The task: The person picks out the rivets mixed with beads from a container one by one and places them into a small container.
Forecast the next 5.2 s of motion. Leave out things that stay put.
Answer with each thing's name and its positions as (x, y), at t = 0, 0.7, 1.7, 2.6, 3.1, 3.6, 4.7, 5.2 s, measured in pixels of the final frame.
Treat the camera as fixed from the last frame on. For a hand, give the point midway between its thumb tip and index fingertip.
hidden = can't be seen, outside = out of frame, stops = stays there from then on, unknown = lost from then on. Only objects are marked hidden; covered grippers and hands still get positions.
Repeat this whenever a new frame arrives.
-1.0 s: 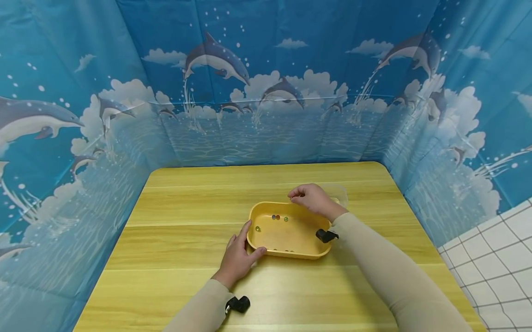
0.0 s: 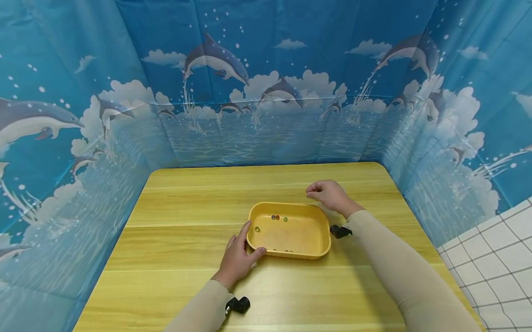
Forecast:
small metal rivet: (307, 193) (318, 190) (328, 189) (330, 189) hidden hidden hidden hidden
right hand: (314, 194) (326, 191) (336, 189) (338, 189) (326, 189) (292, 205) (269, 227) (266, 231)

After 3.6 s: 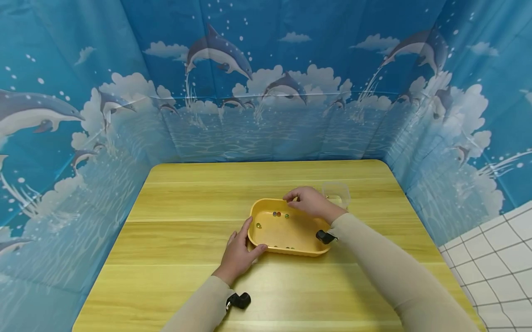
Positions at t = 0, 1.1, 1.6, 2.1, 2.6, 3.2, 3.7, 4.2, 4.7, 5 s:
right hand: (294, 202) (270, 224) (268, 228) (265, 229) (266, 229) stops

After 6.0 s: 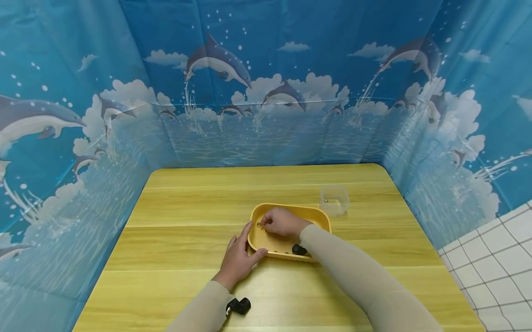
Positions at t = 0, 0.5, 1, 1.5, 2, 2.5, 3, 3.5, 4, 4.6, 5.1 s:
small metal rivet: (262, 223) (266, 221) (271, 217) (276, 214) (284, 207) (295, 202) (309, 195) (318, 194) (323, 194) (328, 193) (331, 193)
right hand: (271, 228) (275, 224) (280, 220) (285, 217) (293, 210) (303, 203) (318, 197) (326, 196) (331, 196) (337, 195) (339, 195)

